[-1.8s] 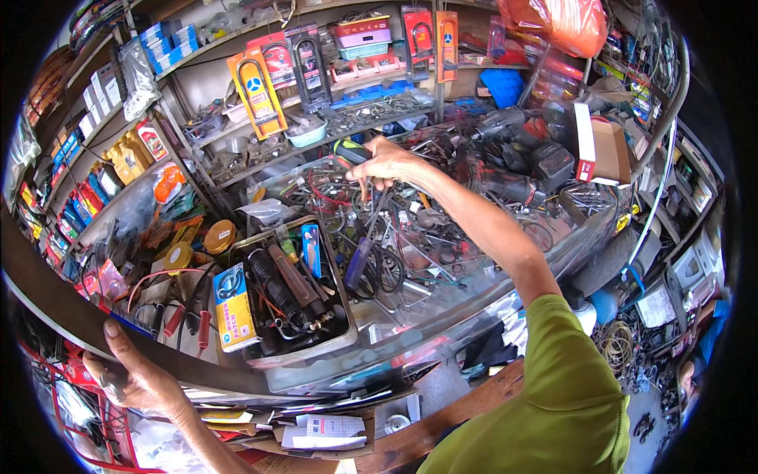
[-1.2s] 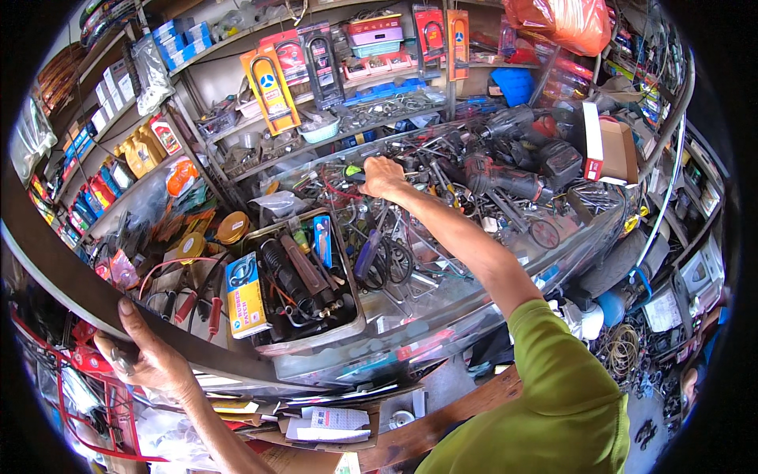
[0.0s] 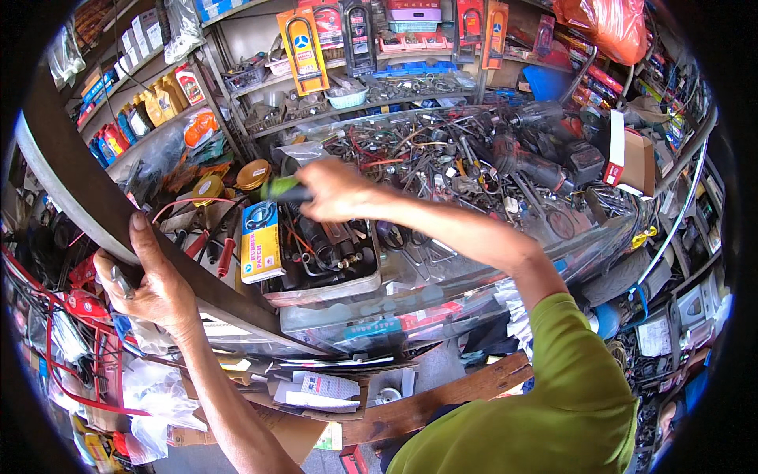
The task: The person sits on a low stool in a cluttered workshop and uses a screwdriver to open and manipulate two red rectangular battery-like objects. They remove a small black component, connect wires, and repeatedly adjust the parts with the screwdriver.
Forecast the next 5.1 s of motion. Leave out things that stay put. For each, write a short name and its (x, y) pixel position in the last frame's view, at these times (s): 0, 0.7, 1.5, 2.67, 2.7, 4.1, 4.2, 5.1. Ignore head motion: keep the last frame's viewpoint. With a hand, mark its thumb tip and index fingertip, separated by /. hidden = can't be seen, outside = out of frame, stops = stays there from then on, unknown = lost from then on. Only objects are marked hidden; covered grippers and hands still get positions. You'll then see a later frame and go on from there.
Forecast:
green and black screwdriver: (290, 190) (304, 190) (301, 160) (428, 412) (429, 419) (376, 453) (375, 453) (388, 454)
red connector wires: hidden (309, 230) (309, 199) (428, 429) (430, 436) (376, 460) stops
steel open-end wrench: (122, 281) (129, 273) (132, 270) (336, 471) outside (425, 452) (430, 453) outside
left hand: (138, 214)/(127, 230) (145, 210)/(122, 223) (147, 207)/(130, 224) (354, 469)/(352, 472) outside (429, 448)/(421, 451) (435, 444)/(424, 448) outside
right hand: (311, 210)/(307, 196) (313, 213)/(328, 205) (301, 190)/(311, 175) (436, 431)/(444, 428) (432, 433)/(440, 431) (385, 459)/(383, 456) (382, 458)/(381, 456) (395, 459)/(394, 454)

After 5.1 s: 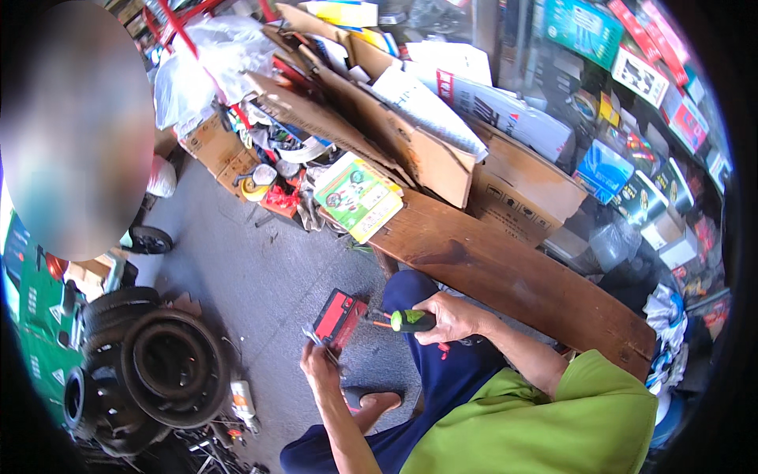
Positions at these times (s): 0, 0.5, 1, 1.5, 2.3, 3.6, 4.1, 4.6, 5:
green and black screwdriver: (417, 321) (436, 321) (435, 322) (435, 324) (414, 323) (273, 343) hidden hidden hidden
red connector wires: (384, 322) (412, 331) (403, 327) (406, 327) (388, 326) (248, 358) hidden hidden hidden
steel open-end wrench: (322, 348) (427, 232) stops
red and black battery: (339, 320) (339, 320) (339, 320) (341, 316) (354, 346) (352, 358) stops
red ribbon bow: (282, 196) (282, 196) (282, 196) (282, 196) (282, 196) (282, 196) (278, 197) (313, 172) (287, 240)
grey rag: (310, 209) (310, 209) (310, 209) (310, 209) (310, 209) (310, 209) (310, 209) (317, 206) (327, 204)
left hand: (320, 345)/(317, 334) (437, 233)/(436, 221) (325, 287)/(315, 285) (351, 332)/(324, 307) (364, 367)/(340, 345) (239, 345)/(252, 352) (228, 356)/(241, 359) (230, 332)/(241, 336) (232, 330)/(240, 335)
right hand: (419, 339)/(425, 330) (439, 342)/(438, 338) (432, 344)/(435, 338) (428, 346)/(428, 339) (407, 345)/(412, 339) (252, 351)/(260, 347) (281, 210)/(279, 198) (326, 176)/(329, 172) (288, 219)/(287, 191)

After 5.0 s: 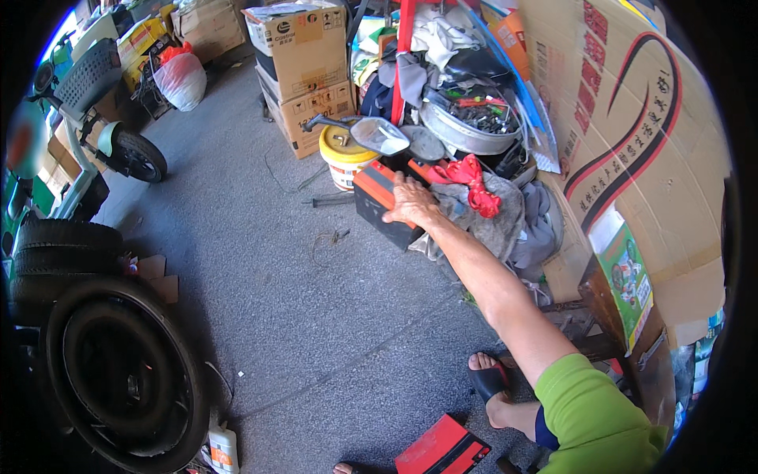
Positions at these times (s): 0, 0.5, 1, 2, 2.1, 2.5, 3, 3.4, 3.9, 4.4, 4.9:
green and black screwdriver: hidden hidden hidden outside outside outside outside (569, 473) outside outside outside
orange and black battery: (387, 201) (397, 219) (387, 347) (397, 455) stops
right hand: (389, 220)/(403, 175) (405, 239)/(418, 196) (420, 369)/(403, 328) unknown

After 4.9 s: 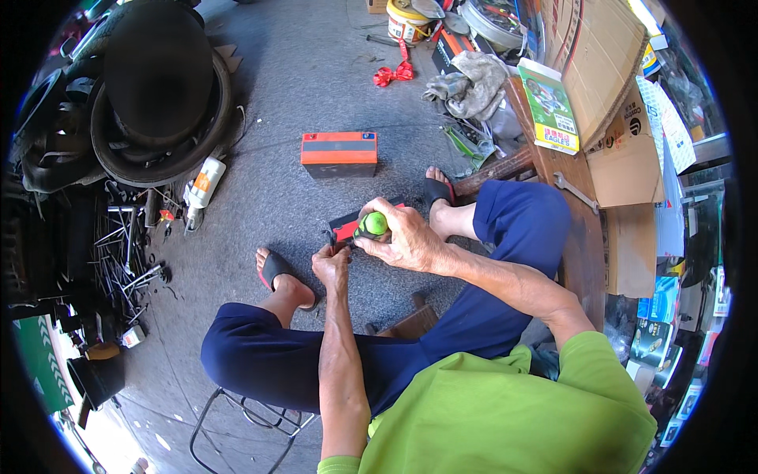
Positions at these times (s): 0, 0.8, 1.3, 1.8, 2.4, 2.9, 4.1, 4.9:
green and black screwdriver: (372, 226) (354, 239) (334, 244) (331, 243) (341, 241) (345, 236) (343, 241) (342, 245)
red connector wires: (330, 244) (329, 289) (328, 291) (333, 290) (336, 291) (329, 252) (378, 282) (379, 279)
right hand: (359, 245)/(367, 216) (358, 254)/(346, 221) (342, 262)/(332, 245) (345, 266)/(329, 247) (360, 252)/(358, 231) (346, 245)/(349, 220) (352, 249)/(346, 227) (349, 260)/(342, 232)

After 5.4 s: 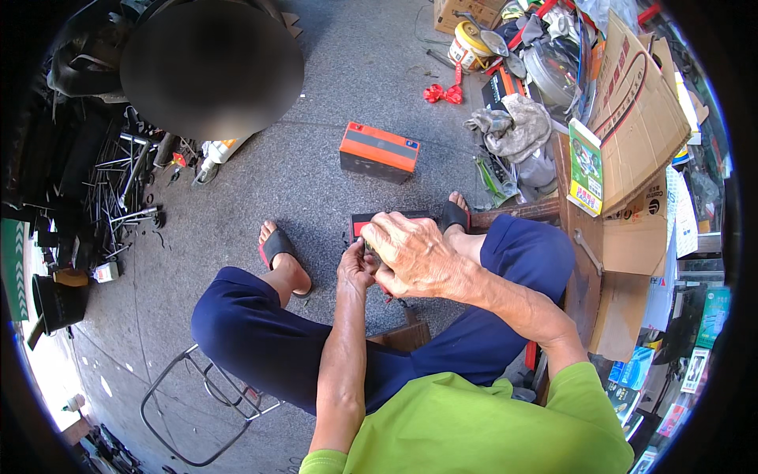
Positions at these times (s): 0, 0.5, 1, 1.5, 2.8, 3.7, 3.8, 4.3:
green and black screwdriver: (371, 248) (367, 247) (367, 246) (366, 253) (370, 257) (376, 246) (373, 247) (423, 177)
red connector wires: (386, 292) (380, 288) (382, 291) (346, 244) (343, 250) (375, 282) (373, 283) (309, 237)
left hand: (360, 235)/(365, 238) (356, 238)/(361, 239) (357, 237)/(360, 238) (361, 237)/(363, 239) (359, 238)/(361, 242) (359, 236)/(364, 238) (356, 237)/(361, 239) (286, 197)/(307, 187)
right hand: (377, 260)/(377, 233) (371, 262)/(376, 233) (379, 260)/(375, 236) (374, 271)/(373, 242) (372, 267)/(363, 241) (386, 261)/(390, 237) (383, 261)/(387, 237) (466, 175)/(461, 160)

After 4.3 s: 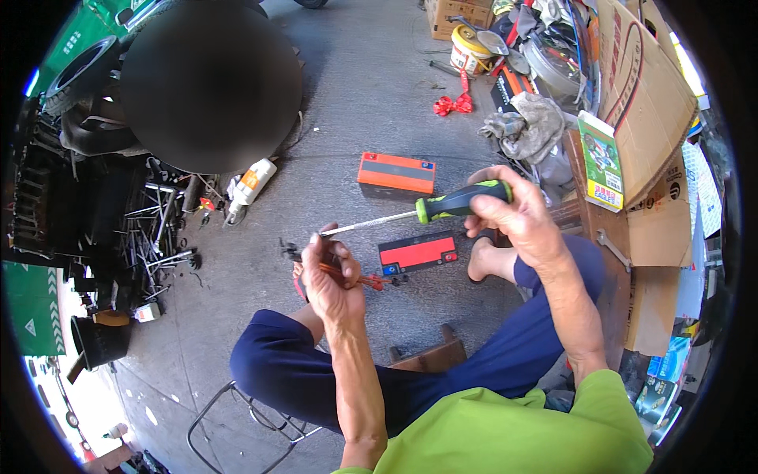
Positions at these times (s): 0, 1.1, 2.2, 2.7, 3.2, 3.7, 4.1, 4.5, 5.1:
green and black screwdriver: (436, 209) (450, 179) (443, 198) (435, 208) (434, 209) (437, 251) (426, 260) stops
red connector wires: (338, 273) (321, 297) (323, 293) (327, 305) (328, 299) (401, 328) (403, 324) stops
left hand: (312, 238)/(331, 226) (274, 255)/(286, 237) (295, 261)/(295, 254) (301, 259)/(299, 248) (316, 260)/(310, 245) (396, 279)/(392, 277) (389, 276)/(387, 280) (397, 277)/(394, 283) (391, 273)/(393, 279)
right hand: (477, 202)/(472, 185) (516, 176)/(496, 173) (506, 181)/(488, 178) (491, 194)/(481, 186) (481, 203)/(478, 188) (438, 261)/(442, 234) (427, 273)/(429, 248) stops

